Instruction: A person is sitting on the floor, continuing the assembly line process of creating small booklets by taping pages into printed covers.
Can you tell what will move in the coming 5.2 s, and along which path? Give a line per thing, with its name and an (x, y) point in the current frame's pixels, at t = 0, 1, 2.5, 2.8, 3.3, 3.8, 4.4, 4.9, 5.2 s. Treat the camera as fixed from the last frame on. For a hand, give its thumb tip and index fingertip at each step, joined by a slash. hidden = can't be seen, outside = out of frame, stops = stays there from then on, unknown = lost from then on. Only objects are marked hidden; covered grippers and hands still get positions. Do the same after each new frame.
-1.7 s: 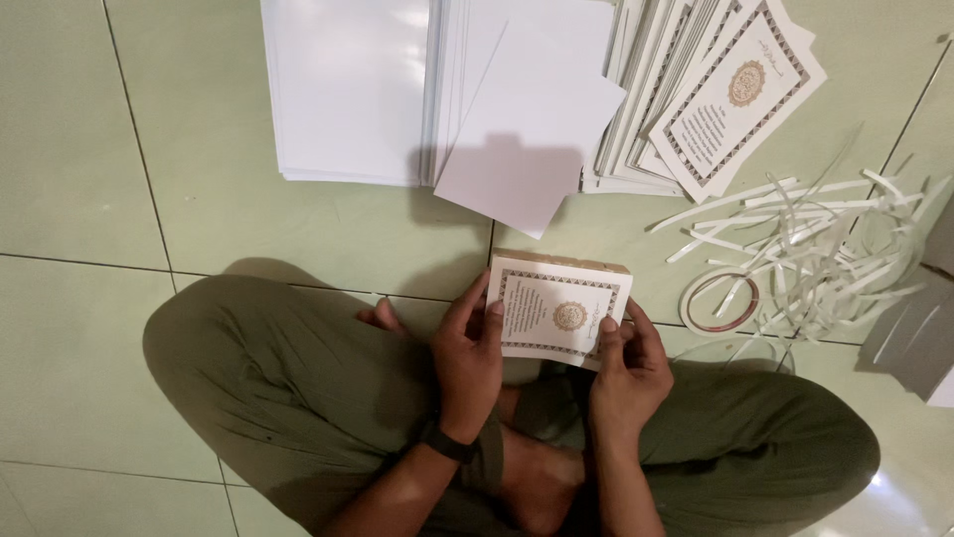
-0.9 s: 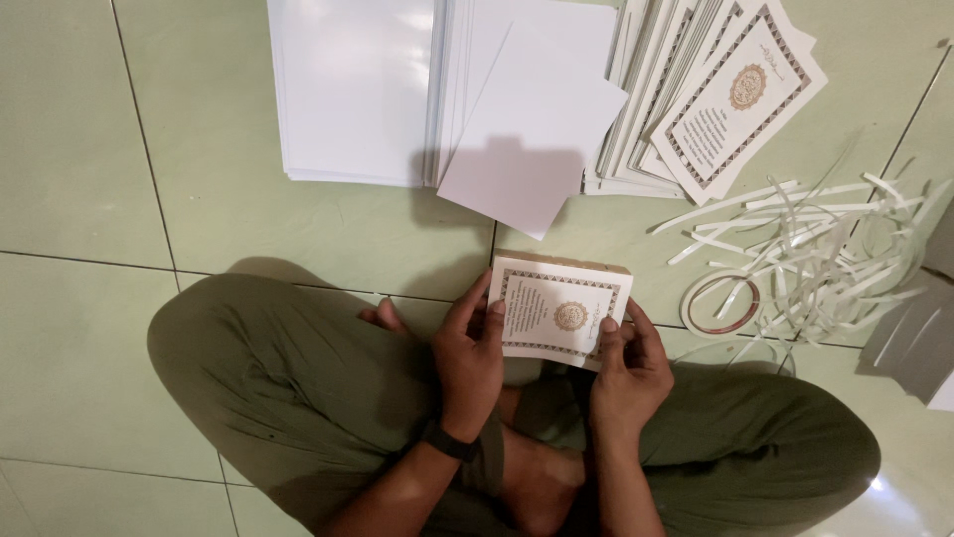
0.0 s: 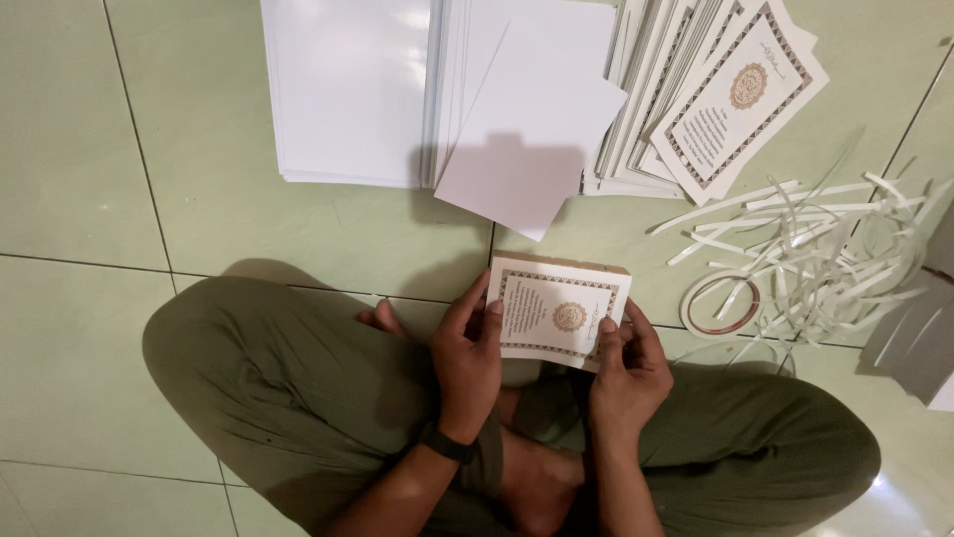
small booklet with bordered title page: (558, 312) (555, 312) (552, 312) (555, 315) (546, 330) (546, 325) (552, 314) (554, 309) (550, 327)
left hand: (493, 305)/(487, 274) (493, 304)/(482, 269) (487, 300)/(479, 261) (492, 280)/(465, 249) (526, 287)/(504, 273) (509, 292)/(492, 276) (486, 300)/(482, 274) (496, 300)/(478, 267) (519, 297)/(486, 278)
right hand: (611, 322)/(627, 302) (609, 322)/(626, 304) (602, 330)/(627, 306) (597, 317)/(650, 298) (545, 281)/(628, 287) (586, 276)/(631, 277) (626, 308)/(632, 290) (610, 308)/(631, 291) (565, 295)/(637, 288)

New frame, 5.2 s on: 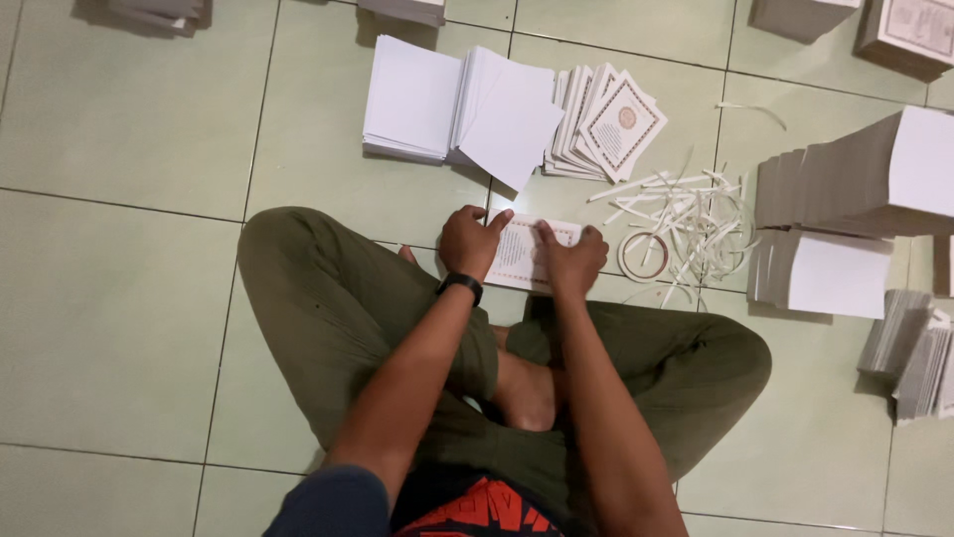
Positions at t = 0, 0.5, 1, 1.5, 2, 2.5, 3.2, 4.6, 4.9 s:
roll of double-sided tape: (644, 255) (644, 255) (644, 255) (644, 255) (645, 252) (619, 286) (578, 332) (589, 267) (606, 234)
left hand: (509, 215)/(485, 216) (507, 212)/(485, 220) (513, 206)/(484, 215) (495, 206)/(484, 222) (499, 237)/(485, 226) (544, 287)/(544, 250) (561, 363)/(566, 348) (489, 216)/(490, 219) (486, 207)/(488, 208)
right hand: (539, 224)/(585, 231) (548, 219)/(572, 231) (529, 213)/(579, 232) (567, 223)/(575, 234) (627, 267)/(642, 263) (645, 316)/(637, 308) (556, 370)/(569, 343) (582, 256)/(581, 251) (588, 231)/(585, 227)

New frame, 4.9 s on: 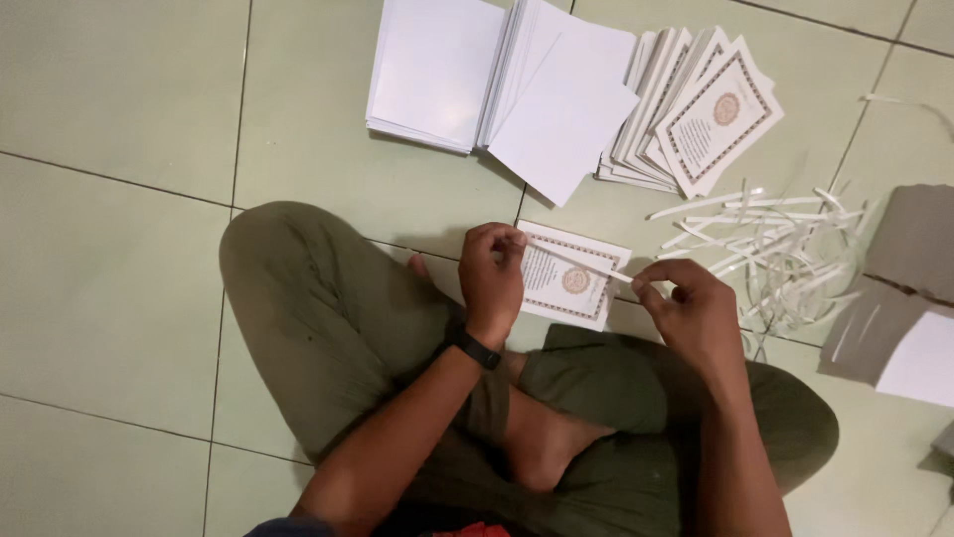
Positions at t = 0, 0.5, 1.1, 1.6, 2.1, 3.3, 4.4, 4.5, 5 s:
roll of double-sided tape: (663, 294) (650, 288) (647, 288) (647, 288) (648, 287) (648, 295) (650, 305) stops
white tape backing strip: (577, 260) (575, 238) (574, 236) (574, 235) (576, 235) (577, 240) (589, 248) (585, 248) (578, 250)
left hand: (514, 237)/(518, 238) (514, 224)/(512, 223) (516, 220)/(514, 222) (516, 221)/(514, 219) (517, 220)/(515, 219) (517, 226)/(517, 229) (555, 230)/(519, 211) (546, 229)/(520, 211) (526, 229)/(510, 216)
right hand: (641, 286)/(637, 278) (633, 264)/(635, 266) (629, 257)/(633, 261) (630, 254)/(632, 260) (635, 252)/(635, 258) (637, 255)/(636, 261) (644, 267)/(639, 263) stops

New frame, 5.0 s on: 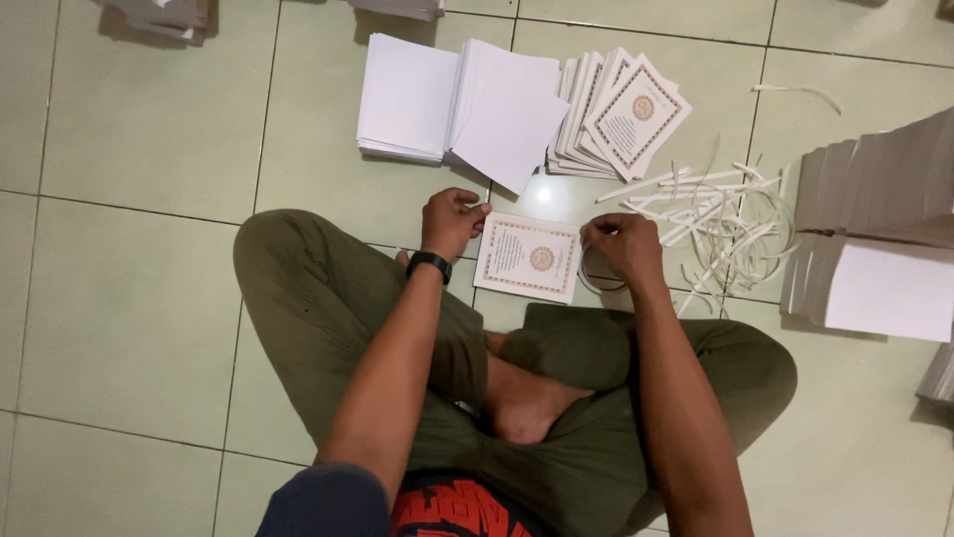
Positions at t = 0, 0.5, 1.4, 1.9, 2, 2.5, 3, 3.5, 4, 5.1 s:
small booklet with bordered title page: (529, 258) (529, 258) (529, 258) (529, 258) (529, 258) (529, 258) (529, 258) (529, 258) (533, 261) (511, 274)
left hand: (488, 207)/(477, 201) (579, 223)/(574, 229) (576, 225)/(571, 236) (539, 246)/(544, 244) (521, 252)/(526, 243) (512, 219)/(475, 214) (501, 217)/(483, 216) (486, 217)/(485, 215) (495, 238)/(489, 223) (505, 250)/(497, 230)
right hand: (590, 230)/(590, 229) (587, 228)/(588, 229) (590, 230)/(593, 224) (613, 232)/(628, 190) (612, 233)/(631, 201) (524, 222)/(586, 218) (548, 228)/(587, 223) (571, 234)/(582, 226) (575, 250)/(605, 232) (512, 235)/(509, 235)

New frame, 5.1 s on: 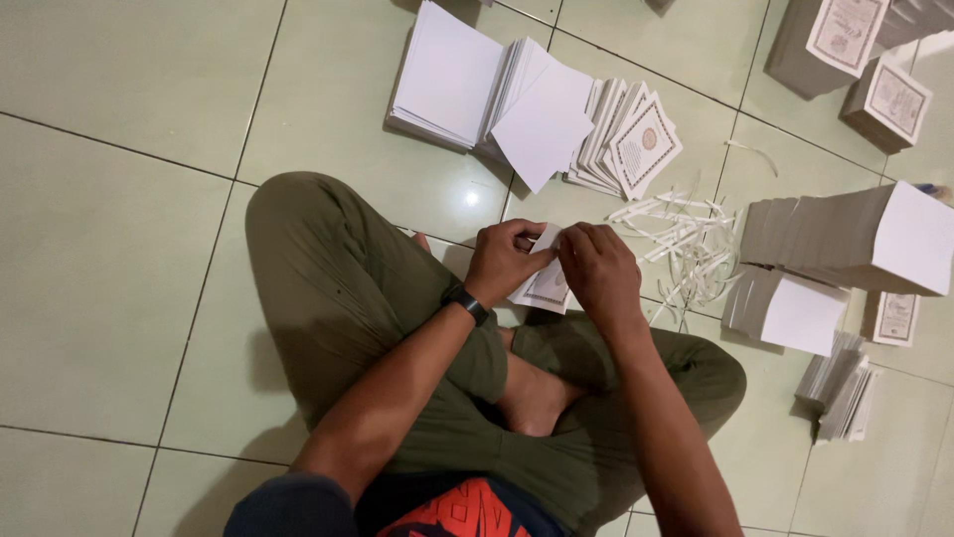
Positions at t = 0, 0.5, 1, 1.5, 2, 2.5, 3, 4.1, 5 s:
small booklet with bordered title page: (549, 273) (547, 276) (548, 277) (546, 280) (548, 279) (550, 272) (533, 261) (562, 263) (562, 263)
folded white sheet with ornate gold inside: (540, 134) (540, 134) (540, 134) (540, 134) (540, 134) (540, 134) (540, 134) (571, 257) (616, 377)
white tape backing strip: hidden hidden hidden hidden hidden (579, 238) (715, 287) hidden hidden
left hand: (557, 250)/(543, 230) (558, 251)/(544, 233) (558, 252)/(544, 235) (555, 255)/(544, 236) (557, 252)/(542, 234) (544, 248)/(538, 225) (506, 224)/(495, 211) (540, 286)/(531, 296) (639, 464)/(594, 303)
right hand: (566, 237)/(565, 237) (567, 239)/(569, 242) (568, 242)/(572, 246) (568, 245)/(572, 248) (568, 237)/(565, 243) (596, 235)/(594, 232) (752, 295)/(750, 288) (670, 312)/(654, 268) (652, 365)/(630, 368)

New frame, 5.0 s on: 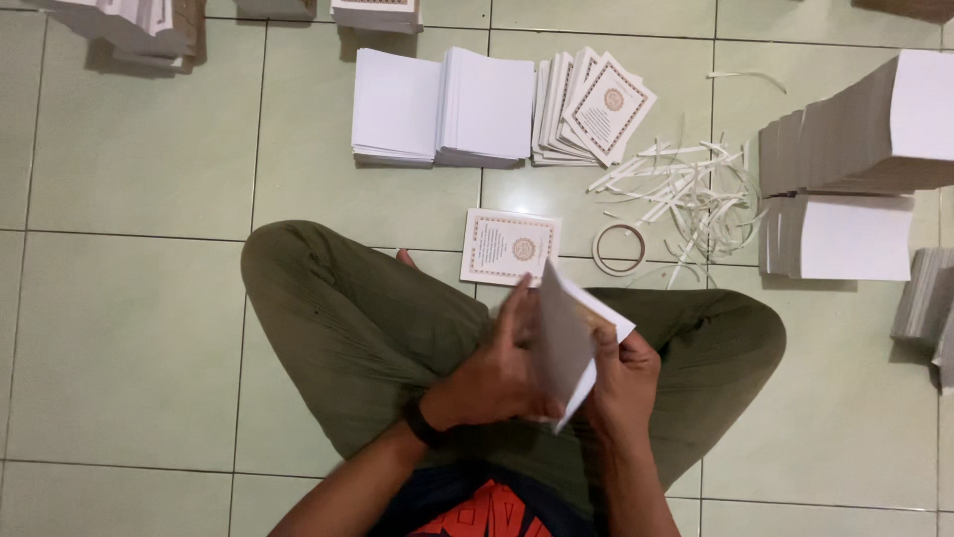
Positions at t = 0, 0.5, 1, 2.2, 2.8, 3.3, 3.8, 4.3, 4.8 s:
folded white sheet with ornate gold inside: (574, 340) (546, 357) (544, 353) (539, 247) (536, 248) (538, 247) (548, 247) (532, 249) (528, 240)
left hand: (564, 416)/(522, 270) (472, 371)/(470, 330) (458, 375)/(467, 330) (489, 244)/(472, 232) (478, 255)/(466, 223) (469, 268)/(444, 227) (492, 234)/(478, 216) (485, 240)/(480, 233) (480, 235)/(476, 220)
right hand: (606, 320)/(589, 329) (650, 322)/(631, 341) (653, 325)/(632, 334) (567, 255)/(568, 237) (569, 262)/(569, 243) (571, 262)/(572, 243) (590, 272)/(592, 255) (568, 253)/(576, 240) (568, 243)/(579, 227)

